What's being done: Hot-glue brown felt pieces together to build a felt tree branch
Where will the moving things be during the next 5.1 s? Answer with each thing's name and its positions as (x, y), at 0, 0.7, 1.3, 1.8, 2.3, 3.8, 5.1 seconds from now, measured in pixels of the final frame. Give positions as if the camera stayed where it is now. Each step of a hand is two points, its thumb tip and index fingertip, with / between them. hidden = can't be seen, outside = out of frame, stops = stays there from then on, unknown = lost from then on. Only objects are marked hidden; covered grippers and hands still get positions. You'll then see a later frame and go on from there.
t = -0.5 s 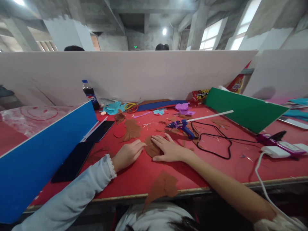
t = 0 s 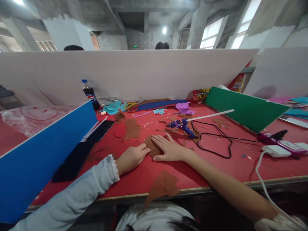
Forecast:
left hand: (146, 153)/(150, 151) (148, 155)/(152, 152) (149, 156)/(155, 155) (148, 155)/(155, 153) (147, 154)/(154, 152) (139, 151)/(146, 147) (127, 138)/(128, 137)

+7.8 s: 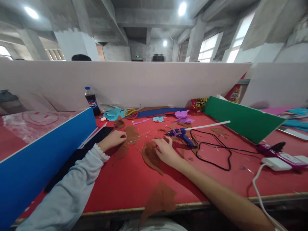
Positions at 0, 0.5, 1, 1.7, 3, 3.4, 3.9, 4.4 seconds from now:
small brown felt cutout: (131, 136) (132, 137) (147, 149) (145, 153) (148, 150) (147, 149) (148, 151) (148, 152)
left hand: (125, 139)/(125, 142) (130, 135)/(130, 138) (142, 148)/(141, 150) (141, 144)/(142, 146) (140, 148)/(142, 150) (141, 149)/(141, 150) (143, 151)/(146, 153) (140, 157)/(142, 159)
right hand: (159, 149)/(152, 143) (157, 148)/(151, 141) (155, 151)/(150, 151) (152, 158)/(148, 160) (160, 147)/(153, 151) (155, 152)/(152, 153) (152, 157)/(150, 148) (154, 153)/(152, 153)

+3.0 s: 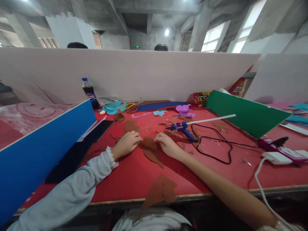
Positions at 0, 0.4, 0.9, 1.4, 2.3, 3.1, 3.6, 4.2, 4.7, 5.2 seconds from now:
left hand: (140, 142)/(142, 144) (141, 142)/(141, 144) (142, 145)/(146, 146) (140, 150)/(142, 152) (143, 154)/(144, 155) (142, 149)/(141, 145) stops
right hand: (160, 141)/(153, 144) (155, 146)/(151, 147) (152, 150)/(150, 142) (154, 147)/(152, 147) (152, 148)/(152, 148) (153, 150)/(152, 147) stops

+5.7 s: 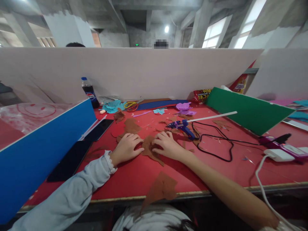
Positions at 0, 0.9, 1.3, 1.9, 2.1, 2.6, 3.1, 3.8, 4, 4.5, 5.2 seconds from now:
blue hot glue gun: (183, 125) (183, 125) (183, 125) (183, 125) (183, 125) (183, 125) (183, 125) (183, 125) (182, 125) (180, 125) (163, 130)
left hand: (144, 149)/(144, 143) (144, 149)/(144, 146) (143, 149)/(144, 146) (143, 149)/(143, 146) (143, 149)/(143, 144) (143, 149)/(143, 146) (143, 149)/(143, 146) (143, 149)/(143, 146) (143, 149)/(143, 146) (143, 149)/(144, 143) (142, 149)/(141, 134)
right hand: (154, 150)/(154, 146) (154, 150)/(154, 146) (154, 150)/(153, 146) (156, 144)/(154, 146) (157, 145)/(155, 146) (162, 148)/(158, 148) (192, 133)/(196, 138) (182, 133)/(181, 128) (179, 133)/(175, 127) (176, 131)/(174, 127) (161, 137)/(160, 135)

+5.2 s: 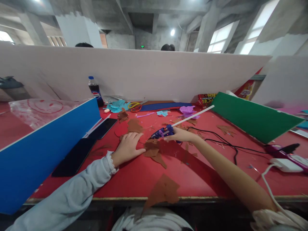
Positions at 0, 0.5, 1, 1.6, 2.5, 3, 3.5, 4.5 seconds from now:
blue hot glue gun: (167, 132) (165, 133) (164, 133) (164, 134) (167, 133) (168, 133) (170, 133) (174, 134)
right hand: (164, 139)/(163, 137) (161, 141)/(163, 141) (161, 142)/(161, 140) (161, 142)/(159, 138) (163, 142)/(161, 139) (164, 141)/(164, 139) (166, 142)/(164, 139) (170, 143)/(168, 139)

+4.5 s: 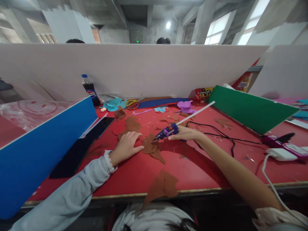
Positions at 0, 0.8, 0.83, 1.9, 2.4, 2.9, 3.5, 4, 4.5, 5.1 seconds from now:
blue hot glue gun: (171, 130) (173, 130) (173, 130) (173, 131) (174, 131) (174, 131) (174, 130) (173, 130) (176, 120) (181, 126)
right hand: (168, 139)/(167, 135) (171, 139)/(173, 141) (171, 139)/(173, 141) (169, 140)/(168, 137) (170, 140)/(170, 136) (171, 140)/(170, 137) (172, 139)/(170, 135) (172, 140)/(171, 136) (173, 129)/(170, 125) (176, 133)/(175, 130)

